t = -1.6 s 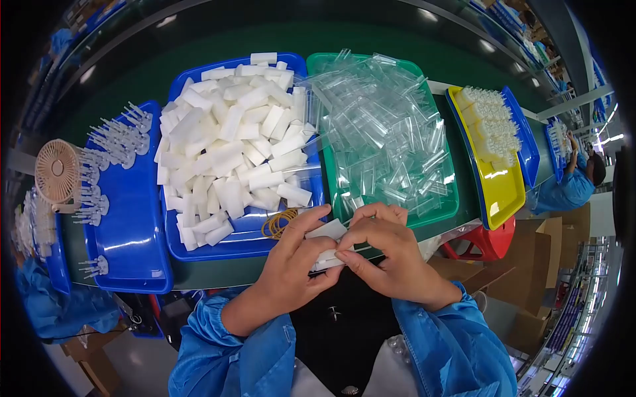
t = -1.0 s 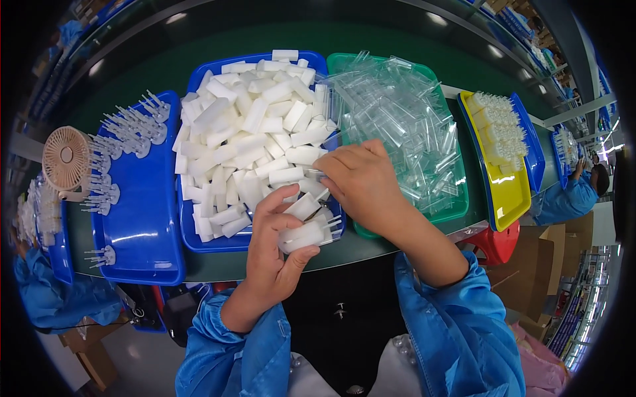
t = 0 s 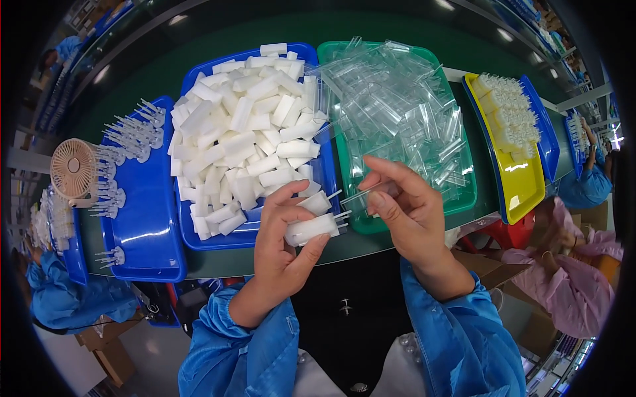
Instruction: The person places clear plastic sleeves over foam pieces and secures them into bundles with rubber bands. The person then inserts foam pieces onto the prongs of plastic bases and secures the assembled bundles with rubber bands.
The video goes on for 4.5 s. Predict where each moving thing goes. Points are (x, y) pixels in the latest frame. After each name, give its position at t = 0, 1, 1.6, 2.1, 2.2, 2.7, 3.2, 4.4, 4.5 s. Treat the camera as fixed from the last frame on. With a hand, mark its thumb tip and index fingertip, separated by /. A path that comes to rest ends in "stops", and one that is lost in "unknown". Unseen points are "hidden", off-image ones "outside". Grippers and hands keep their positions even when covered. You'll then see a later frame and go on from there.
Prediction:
white foam bundle on pronged base: (312, 220) (315, 213) (315, 212) (321, 214) (321, 212) (329, 219) (325, 224) (334, 225) (335, 225)
clear plastic sleeve: (367, 196) (360, 208) (347, 215) (346, 213) (343, 214) (336, 230) (330, 238) hidden hidden
left hand: (324, 236)/(312, 219) (325, 223)/(317, 210) (322, 216)/(316, 209) (330, 227)/(322, 214) (328, 226)/(318, 211) (304, 305)/(271, 182) (304, 225)/(289, 169) (340, 242)/(340, 221) (340, 241)/(340, 221)
right hand: (371, 200)/(366, 160) (363, 211)/(356, 186) (357, 217)/(355, 200) (361, 206)/(354, 192) (355, 212)/(349, 198) (351, 228)/(346, 215) (324, 250)/(325, 216) (348, 239)/(350, 221) (349, 238)/(350, 222)

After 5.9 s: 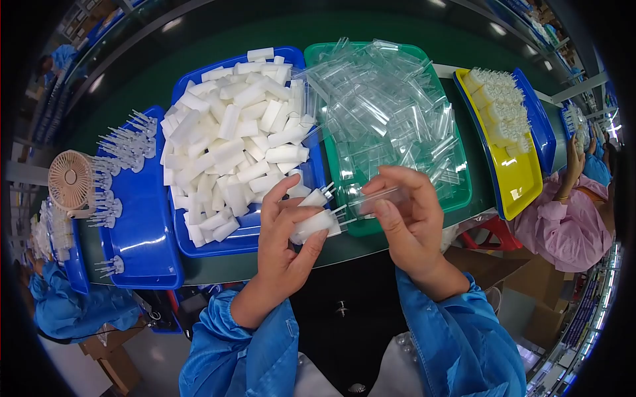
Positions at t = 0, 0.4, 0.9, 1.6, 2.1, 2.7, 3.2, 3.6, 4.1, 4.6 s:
white foam bundle on pronged base: (316, 217) (315, 218) (312, 217) (320, 217) (317, 218) (322, 226) (324, 230) (329, 231) (324, 237) (321, 227)
clear plastic sleeve: (376, 201) (352, 210) (348, 213) (350, 214) (344, 218) (330, 238) (330, 244) hidden hidden hidden
left hand: (322, 232)/(320, 211) (323, 232)/(322, 214) (325, 228)/(318, 213) (328, 228)/(323, 218) (323, 232)/(324, 218) (325, 256)/(293, 203) (333, 259)/(292, 204) (331, 252)/(331, 219) (329, 252)/(324, 239) (329, 247)/(320, 229)
right hand: (374, 207)/(381, 164) (365, 202)/(353, 180) (363, 204)/(349, 183) (362, 208)/(353, 191) (358, 215)/(351, 194) (344, 232)/(338, 223) (343, 240)/(340, 231) (344, 258)/(342, 242) (378, 163)/(386, 148) (372, 173)/(379, 157)

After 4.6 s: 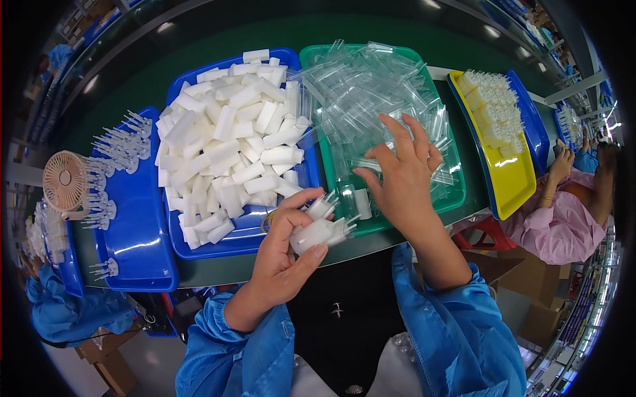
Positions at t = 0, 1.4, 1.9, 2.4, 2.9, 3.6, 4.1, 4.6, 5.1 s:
white foam bundle on pronged base: (317, 228) (314, 221) (315, 222) (315, 220) (316, 219) (324, 229) (320, 230) (325, 230) (339, 221)
clear plastic sleeve: (369, 165) (359, 213) (357, 213) (352, 216) (349, 215) (328, 240) (325, 244) hidden hidden
left hand: (325, 247)/(316, 230) (330, 241)/(317, 221) (330, 241)/(321, 221) (323, 232)/(321, 218) (329, 235)/(321, 216) (327, 298)/(287, 194) (313, 344)/(260, 201) (330, 253)/(315, 198) (306, 219)/(338, 201)
right hand: (367, 174)/(374, 158) (359, 214)/(354, 178) (361, 214)/(349, 183) (356, 216)/(351, 187) (358, 220)/(350, 188) (353, 240)/(354, 220) (334, 248)/(336, 230) (342, 256)/(348, 243) (356, 216)/(342, 176)

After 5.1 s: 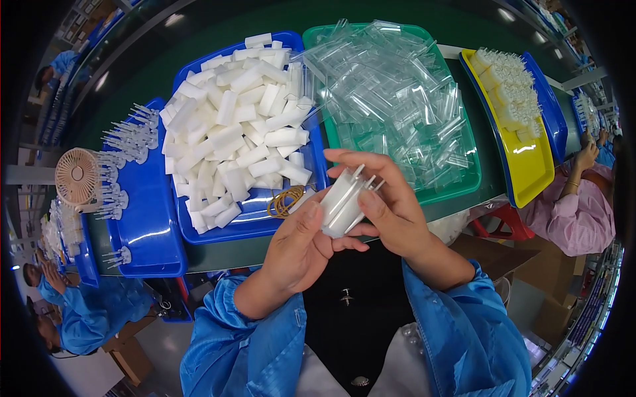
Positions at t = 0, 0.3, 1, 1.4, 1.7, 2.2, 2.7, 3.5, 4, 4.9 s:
white foam bundle on pronged base: (344, 204) (352, 209) (313, 246) (252, 263) (252, 262) (238, 242) (254, 230) (310, 220) (310, 246) (344, 218)
yellow rubber band: hidden hidden hidden hidden hidden (279, 197) (290, 201) (292, 254) (337, 220) (334, 217)
left hand: (309, 202)/(345, 183) (322, 206)/(367, 200) (325, 270)/(338, 232) (283, 280)/(272, 251) (285, 276)/(269, 250) (272, 245)/(256, 228) (282, 252)/(275, 223) (322, 230)/(263, 147) (340, 234)/(221, 180) (349, 224)/(313, 202)
right hand: (360, 199)/(346, 157) (365, 183)/(343, 157) (322, 288)/(296, 237) (289, 227)/(279, 211) (284, 218)/(284, 209) (290, 189)/(287, 185) (298, 193)/(298, 189) (327, 324)/(287, 298) (392, 232)/(366, 191) (345, 225)/(349, 194)

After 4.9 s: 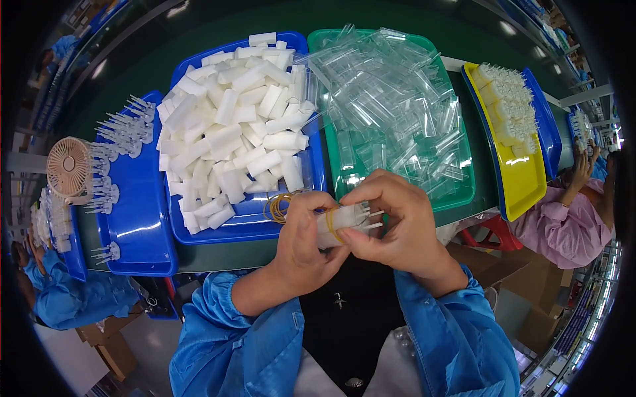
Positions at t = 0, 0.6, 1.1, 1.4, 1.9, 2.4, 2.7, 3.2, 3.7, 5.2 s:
white foam bundle on pronged base: (342, 225) (357, 223) (359, 220) (358, 214) (366, 208) (360, 195) (352, 192) (340, 210) (341, 218) (527, 165)
yellow rubber band: (332, 224) (367, 220) (347, 222) (361, 213) (378, 201) (367, 189) (356, 190) (342, 206) (344, 217) hidden
left hand: (344, 231)/(316, 210) (364, 247)/(305, 164) (355, 243)/(314, 161) (349, 245)/(316, 166) (355, 243)/(350, 207) (347, 233)/(337, 186) (351, 230)/(329, 188) (356, 252)/(323, 171) (353, 255)/(327, 182) (186, 226)/(166, 209)
right hand: (342, 232)/(348, 202) (373, 190)/(372, 205) (349, 252)/(359, 190) (359, 228)/(360, 194) (387, 171)/(376, 175) (365, 201)/(385, 147) (363, 202)/(386, 155) (345, 281)/(346, 168) (342, 273)/(341, 185) (519, 156)/(536, 146)

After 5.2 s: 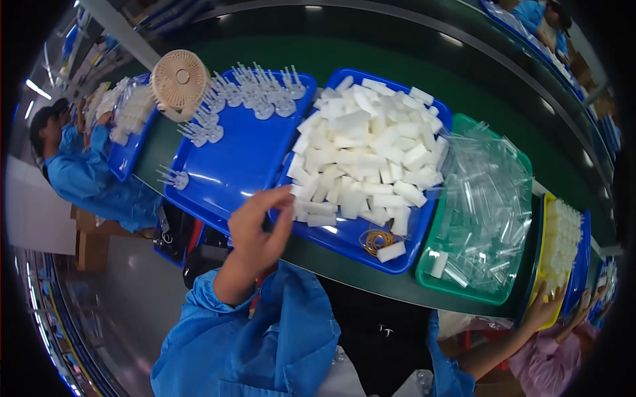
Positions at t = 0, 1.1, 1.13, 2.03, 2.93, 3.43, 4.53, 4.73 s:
white foam bundle on pronged base: (550, 297) (545, 285) stops
white pronged plastic base: hidden (253, 184) (267, 194) (386, 292) (382, 280) (361, 279) (324, 265) (336, 266)
white foam piece: hidden (388, 195) (388, 194) (443, 244) (405, 269) (376, 268) (341, 251) (358, 258)
white foam piece: hidden hidden hidden hidden hidden hidden (387, 206) (402, 212)
left hand: (289, 207)/(287, 184) (254, 197)/(241, 184) (268, 210)/(255, 196) (378, 304)/(390, 303) (379, 288)/(386, 271) (357, 285)/(360, 271) (323, 274)/(322, 262) (338, 281)/(346, 273)
right hand: (547, 286)/(564, 284) (400, 211)/(394, 198) (400, 210)/(394, 197) (449, 241)/(453, 207) (419, 271)/(418, 258) (392, 266)/(392, 254) (388, 214)/(378, 203) (406, 218)/(390, 199)

